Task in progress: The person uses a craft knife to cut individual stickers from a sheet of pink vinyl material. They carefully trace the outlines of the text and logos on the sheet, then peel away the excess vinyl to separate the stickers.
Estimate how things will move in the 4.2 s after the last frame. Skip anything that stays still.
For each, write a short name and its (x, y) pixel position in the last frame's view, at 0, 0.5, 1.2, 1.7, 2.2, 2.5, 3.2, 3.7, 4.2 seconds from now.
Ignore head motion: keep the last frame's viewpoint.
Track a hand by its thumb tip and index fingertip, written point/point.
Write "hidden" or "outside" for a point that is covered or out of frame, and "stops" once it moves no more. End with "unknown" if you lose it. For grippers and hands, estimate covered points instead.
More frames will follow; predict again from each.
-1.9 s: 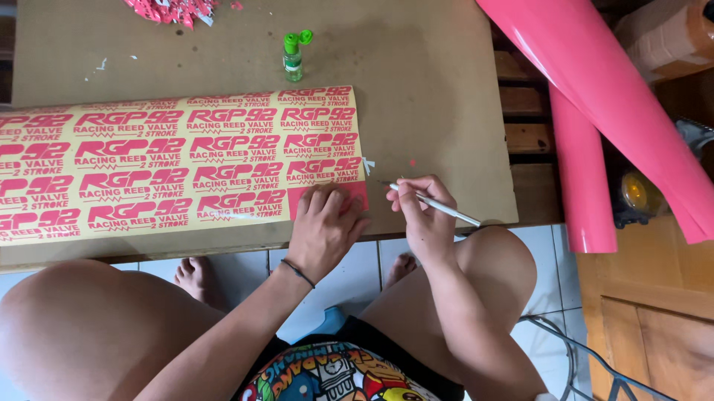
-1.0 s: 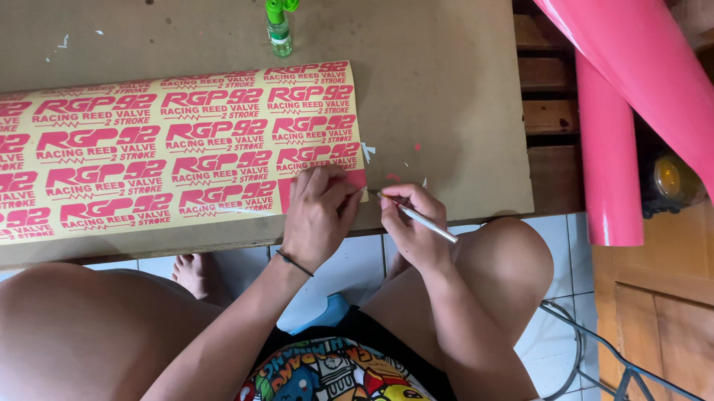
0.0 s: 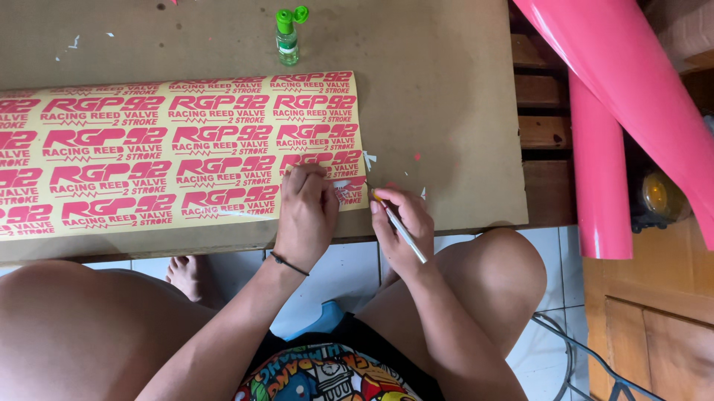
white craft knife: (400, 228) (395, 234) (393, 227) (388, 229) (390, 221) (389, 215) (376, 232) (387, 236) (376, 242)
strip of excess pink vinyl: (343, 189) (337, 195) (335, 192) (335, 192) (334, 191) (334, 192) (331, 192) (329, 194) (324, 193)
left hand: (326, 187)/(327, 196) (325, 187)/(321, 191) (321, 185)/(319, 190) (321, 184)/(318, 191) (319, 183)/(317, 191) (320, 184)/(316, 192) (315, 185)/(312, 193) (311, 184)/(310, 192) (305, 182)/(305, 190)
right hand: (376, 204)/(378, 192) (377, 207)/(376, 197) (374, 204)/(379, 199) (369, 204)/(372, 202) (366, 199)/(371, 195) (363, 199)/(367, 191) (345, 216)/(348, 208) (359, 218)/(360, 210) (350, 222)/(350, 218)

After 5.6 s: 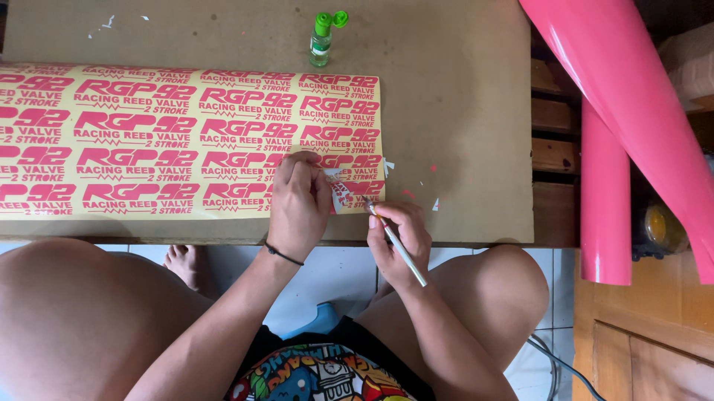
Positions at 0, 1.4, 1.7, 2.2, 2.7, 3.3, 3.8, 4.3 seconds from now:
white craft knife: (396, 243) (384, 230) (376, 233) (396, 241) (383, 234) (388, 223) (386, 231) (382, 229)
strip of excess pink vinyl: (338, 192) (335, 192) (334, 193) (332, 191) (328, 191) (325, 188) (317, 185) (312, 183)
left hand: (317, 175)/(316, 184) (319, 174)/(315, 179) (317, 173)/(314, 179) (314, 173)/(310, 178) (305, 171)/(301, 178) (308, 169)/(303, 175) (296, 162)/(293, 168) (286, 157)/(288, 163)
right hand: (375, 218)/(377, 209) (363, 207)/(365, 203) (350, 215)/(352, 207) (366, 218)/(370, 214) (359, 212)/(361, 202) (363, 198)/(365, 190) (357, 212)/(355, 206) (356, 208)/(356, 201)

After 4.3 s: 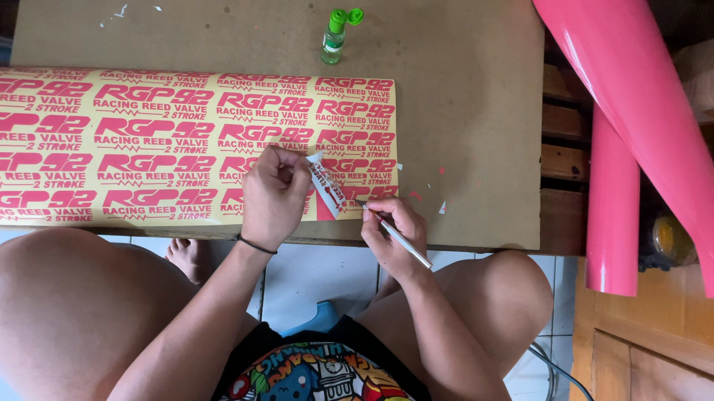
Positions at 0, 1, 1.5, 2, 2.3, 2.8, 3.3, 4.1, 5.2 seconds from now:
white craft knife: (396, 235) (390, 229) (390, 227) (390, 231) (388, 231) (390, 225) (392, 231) (392, 227) (382, 231)
strip of excess pink vinyl: (326, 188) (327, 193) (326, 192) (321, 194) (322, 193) (320, 193) (317, 194) (316, 191) (306, 188)
left hand: (299, 163)/(302, 169) (308, 169)/(314, 173) (310, 167)/(316, 172) (298, 164)/(304, 171) (290, 167)/(296, 173) (295, 164)/(301, 171) (290, 163)/(297, 170) (289, 162)/(298, 171) (275, 154)/(285, 161)
right hand: (369, 214)/(369, 207) (368, 207)/(368, 200) (366, 204)/(366, 198) (362, 210)/(361, 205) (359, 210)/(358, 205) (364, 206)/(363, 197) (362, 214)/(360, 206) (362, 208)/(362, 198) (352, 217)/(352, 210)

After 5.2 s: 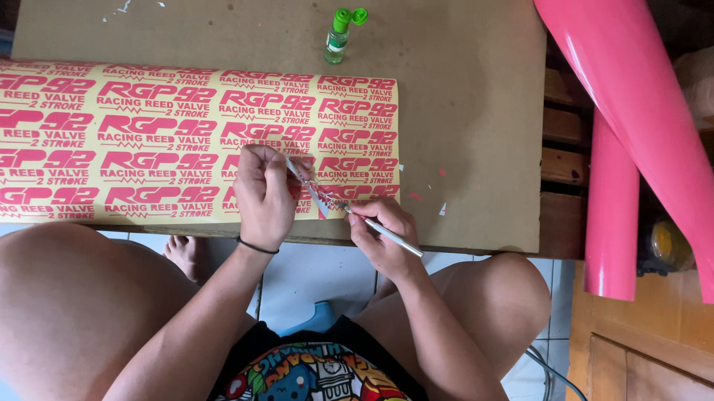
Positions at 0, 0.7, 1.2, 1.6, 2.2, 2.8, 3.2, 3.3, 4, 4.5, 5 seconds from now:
white craft knife: (384, 231) (379, 230) (380, 230) (375, 231) (374, 229) (370, 229) (370, 229) (367, 228) (363, 217) (369, 220) (398, 225)
strip of excess pink vinyl: (309, 187) (301, 185) (301, 184) (299, 185) (292, 180) (287, 177) (279, 162) (276, 158) outside outside hidden
left hand: (277, 153)/(288, 160) (268, 150)/(278, 155) (270, 150)/(278, 155) (265, 149)/(274, 154) (252, 150)/(258, 151) (244, 147)/(246, 146) (238, 138)/(242, 138) (234, 131)/(239, 132) outside outside outside
right hand: (354, 217)/(355, 210) (351, 220)/(349, 212) (351, 219)/(349, 212) (346, 219)/(343, 212) (344, 219)/(341, 211) (343, 220)/(339, 210) (343, 219)/(339, 210) (339, 218)/(336, 209) (349, 213)/(348, 202) (348, 218)/(347, 205) (370, 211)/(368, 200)

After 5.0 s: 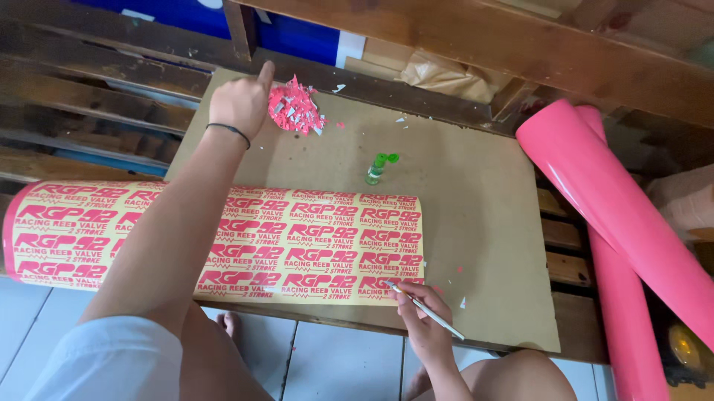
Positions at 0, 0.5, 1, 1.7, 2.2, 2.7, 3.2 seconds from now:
white craft knife: (425, 310) (427, 308) (411, 307) (409, 241) (336, 252) (223, 235) (294, 252)
yellow sheet of pink stickers: (218, 242) (218, 242) (210, 244) (281, 245) (282, 254) (253, 243) (313, 251)
left hand: (249, 98)/(264, 71) (303, 113)/(285, 80) (334, 254)/(315, 221) (377, 256)/(353, 222) (221, 230)/(190, 201) (190, 220)/(172, 186) (275, 244)/(262, 203)
right hand: (401, 296)/(399, 288) (401, 292)/(397, 282) (393, 279)/(389, 259) (392, 228)/(400, 209) (317, 234)/(332, 213) (199, 222)/(213, 203) (277, 240)/(282, 213)

